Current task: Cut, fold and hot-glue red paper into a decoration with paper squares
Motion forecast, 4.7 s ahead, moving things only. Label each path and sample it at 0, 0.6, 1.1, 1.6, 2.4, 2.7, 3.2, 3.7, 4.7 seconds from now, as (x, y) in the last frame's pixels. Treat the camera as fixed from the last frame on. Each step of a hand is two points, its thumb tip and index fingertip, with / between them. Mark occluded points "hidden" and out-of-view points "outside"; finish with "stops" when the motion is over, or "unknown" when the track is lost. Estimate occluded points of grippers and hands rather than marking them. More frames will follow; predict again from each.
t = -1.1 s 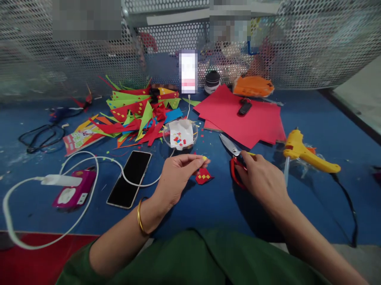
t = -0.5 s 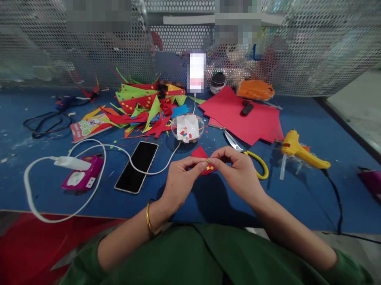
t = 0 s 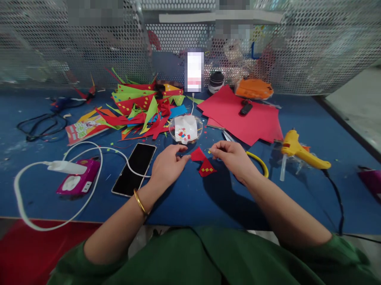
tiny yellow paper square: (210, 152) hidden hidden hidden (203, 156) (203, 155) (202, 157) stops
left hand: (189, 156)/(189, 151) (196, 158)/(193, 154) (202, 156)/(194, 149) (204, 159)/(198, 147) (205, 158)/(202, 158) (204, 157)/(202, 159) (204, 158)/(202, 160) (204, 157)/(203, 160) (206, 160)/(203, 162)
right hand: (209, 149)/(211, 154) (202, 155)/(204, 159) (211, 154)/(213, 159) (210, 157)/(210, 162) (205, 152)/(207, 158) (206, 151)/(207, 157) (205, 153)/(207, 158) (205, 153)/(207, 155) (205, 156)/(207, 152)

